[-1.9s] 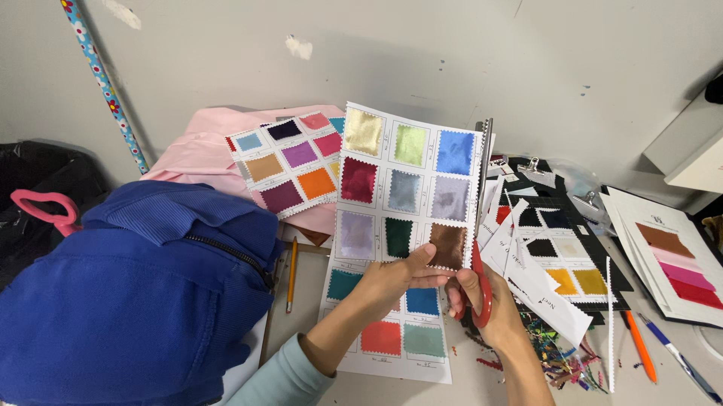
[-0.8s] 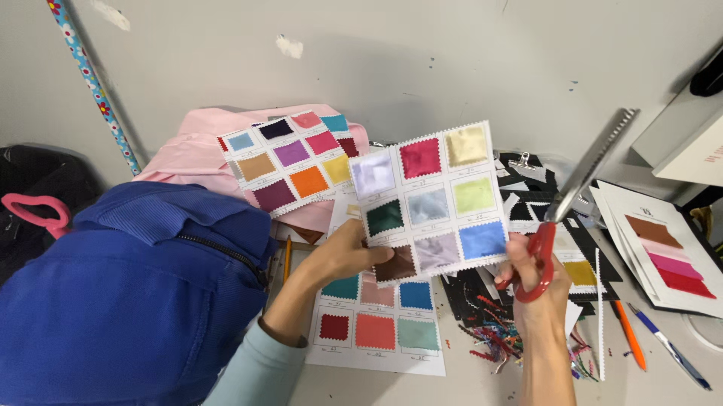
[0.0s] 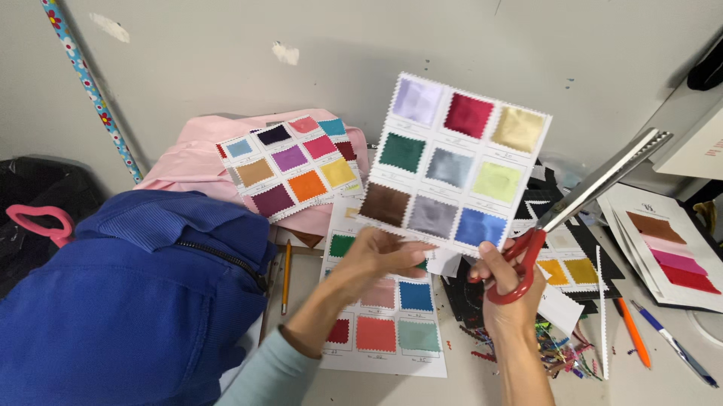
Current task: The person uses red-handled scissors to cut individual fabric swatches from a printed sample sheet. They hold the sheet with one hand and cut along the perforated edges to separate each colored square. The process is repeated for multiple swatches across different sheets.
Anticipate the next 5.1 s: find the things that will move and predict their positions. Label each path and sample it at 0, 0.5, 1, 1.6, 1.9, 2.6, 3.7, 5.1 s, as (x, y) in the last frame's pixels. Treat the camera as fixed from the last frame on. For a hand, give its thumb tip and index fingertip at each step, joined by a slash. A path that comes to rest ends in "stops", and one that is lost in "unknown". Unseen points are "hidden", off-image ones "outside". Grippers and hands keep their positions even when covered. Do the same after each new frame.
red-handled pinking shears: (544, 223) (491, 211) (417, 234) stops
satin swatch card with lilac, crimson and gold squares: (450, 167) (372, 144) (308, 123) (310, 126) (319, 126) stops
left hand: (427, 255)/(435, 252) (384, 208)/(396, 217) (343, 184)/(356, 191) (349, 184)/(352, 203) (354, 186)/(365, 194) (354, 186)/(366, 194) (353, 187)/(368, 196) (355, 187)/(365, 201)
right hand: (484, 245)/(502, 246) (466, 262)/(450, 233) (426, 305)/(403, 259) (427, 310)/(395, 266) (433, 307)/(400, 264) (435, 306)/(401, 265) (416, 296)/(408, 288) (403, 289)/(409, 294)

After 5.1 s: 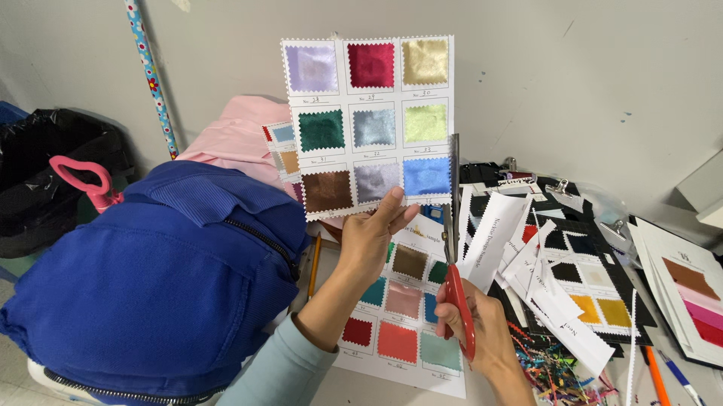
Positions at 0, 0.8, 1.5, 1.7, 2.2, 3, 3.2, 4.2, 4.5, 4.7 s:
red-handled pinking shears: (452, 248) (453, 249) (451, 248) (450, 247) (447, 248) (457, 251) (457, 251) (468, 247) stops
satin swatch card with lilac, crimson and gold squares: (373, 126) (370, 128) (369, 130) (367, 129) (368, 131) (378, 129) (379, 130) (409, 144) stops
left hand: (401, 191)/(407, 206) (400, 192)/(406, 209) (396, 193)/(403, 203) (397, 192)/(404, 207) (397, 193)/(404, 208) (404, 196)/(406, 220) (404, 196)/(400, 226) (424, 213)/(399, 246) (426, 214)/(397, 252) (425, 215)/(409, 246)
right hand: (434, 302)/(436, 307) (431, 301)/(439, 309) (432, 300)/(440, 310) (438, 299)/(433, 300) (453, 309)/(426, 282) (486, 318)/(428, 282) (482, 321)/(429, 281) (487, 315)/(436, 276) stops

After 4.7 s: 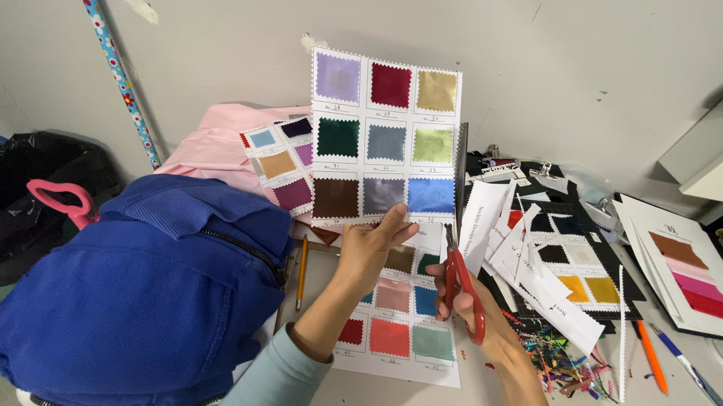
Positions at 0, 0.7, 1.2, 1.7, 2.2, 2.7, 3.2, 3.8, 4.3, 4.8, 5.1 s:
red-handled pinking shears: (454, 238) (454, 240) (454, 239) (455, 239) (454, 237) (453, 237) (452, 237) (449, 237) (458, 240) (473, 239) (475, 238)
satin swatch card with lilac, crimson and gold squares: (385, 142) (390, 144) (392, 143) (391, 150) (385, 152) (383, 152) (381, 154) (381, 154) (395, 162) (410, 165) (413, 167)
left hand: (406, 209)/(392, 241) (409, 209)/(379, 251) (404, 207)/(398, 244) (411, 212)/(376, 253) (408, 213)/(419, 232) (408, 212)/(418, 233) (407, 212)/(416, 230) (408, 212)/(416, 230) (415, 219)/(421, 236) (424, 228)/(429, 246) (428, 230)/(396, 262)
right hand: (474, 300)/(424, 271) (464, 296)/(431, 281) (470, 300)/(425, 273) (465, 293)/(427, 273) (451, 286)/(436, 284) (451, 284)/(440, 287) (443, 281)/(438, 288) (449, 282)/(426, 277) (474, 292)/(426, 274) (482, 284)/(439, 268) (481, 282)/(442, 265)

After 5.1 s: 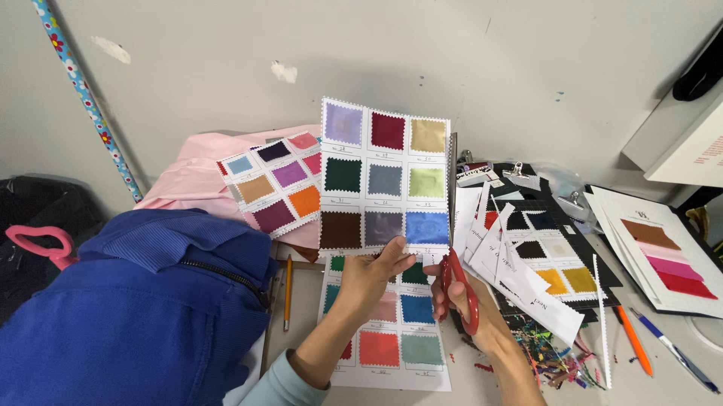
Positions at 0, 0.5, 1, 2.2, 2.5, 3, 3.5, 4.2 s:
red-handled pinking shears: (451, 242) (450, 244) (448, 245) (452, 244) (462, 241) (468, 240) (471, 237) (474, 237)
satin swatch card with lilac, crimson and gold squares: (384, 180) (381, 182) (379, 183) (383, 184) (394, 189) (402, 193) (406, 194) (409, 195)
left hand: (405, 239)/(376, 274) (403, 240)/(410, 250) (402, 240)/(409, 253) (404, 240)/(410, 262) (411, 247)/(418, 255) (418, 253)/(380, 284) (418, 252)/(398, 295) (419, 255)/(422, 281)
right hand: (458, 285)/(423, 272) (449, 282)/(427, 282) (441, 279)/(431, 287) (459, 289)/(421, 276) (467, 288)/(426, 265) (470, 278)/(441, 272) (470, 275)/(450, 281) (476, 275)/(459, 285)

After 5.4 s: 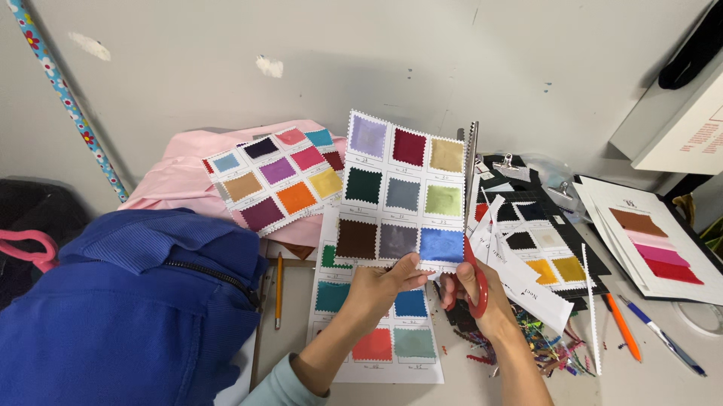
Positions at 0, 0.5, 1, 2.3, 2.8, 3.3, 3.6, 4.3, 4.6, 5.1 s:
red-handled pinking shears: (467, 231) (464, 233) (465, 234) (448, 221) (447, 219) (434, 230) (424, 233) (421, 236) (463, 218) (513, 221)
satin swatch card with lilac, crimson and gold squares: (402, 194) (402, 195) (401, 195) (342, 164) (343, 162) (342, 161) (337, 159) (333, 159) (359, 166) (414, 201)
left hand: (417, 253)/(424, 276) (416, 253)/(422, 276) (416, 253)/(423, 274) (372, 218)/(383, 227) (374, 218)/(371, 253) (371, 217)/(383, 228) (368, 216)/(377, 222) (365, 215)/(375, 222) (383, 225)/(374, 260) (422, 259)/(428, 252)
right hand: (461, 263)/(450, 281) (457, 259)/(453, 281) (454, 259)/(452, 282) (435, 273)/(427, 258) (436, 273)/(424, 250) (443, 292)/(417, 254) (439, 296)/(407, 261) (437, 301)/(404, 263) (452, 276)/(431, 248) (454, 258)/(468, 239)

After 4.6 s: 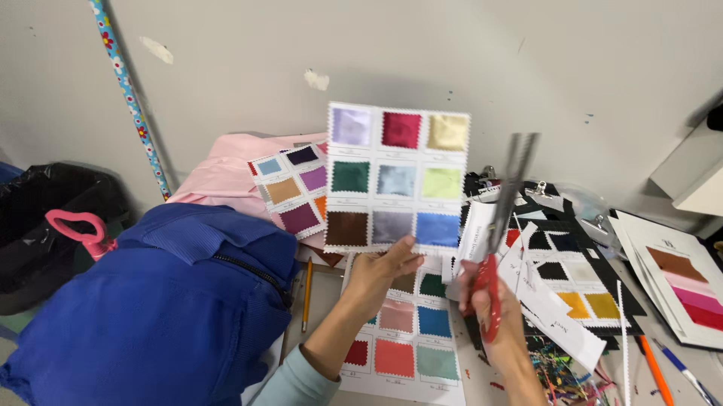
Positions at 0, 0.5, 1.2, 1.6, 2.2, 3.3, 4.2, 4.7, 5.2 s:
red-handled pinking shears: (495, 241) (546, 249) (571, 256) (571, 256) (571, 256) (558, 253) (512, 250) (520, 251) (539, 253)
satin swatch card with lilac, crimson and gold squares: (395, 180) (447, 220) (466, 218) (467, 219) (466, 219) (325, 178) stops
titled sample sheet with green, teal and coral swatches: (396, 316) (396, 316) (396, 316) (396, 316) (396, 316) (396, 316) (396, 313) (393, 287) (412, 264)
left hand: (415, 240)/(402, 274) (451, 278)/(456, 272) (408, 244)/(412, 232) (398, 240)/(410, 235) (399, 242)/(410, 241) (304, 208)/(292, 202) (362, 270)/(336, 260) (362, 236)/(357, 230) (365, 220)/(365, 215)
right hand: (480, 298)/(458, 268) (481, 281)/(497, 263) (503, 283)/(522, 268) (504, 282)/(524, 267) (506, 281)/(522, 262) (495, 280)/(503, 263) (464, 285)/(470, 277) (465, 281)/(477, 272) (475, 276)/(489, 269)

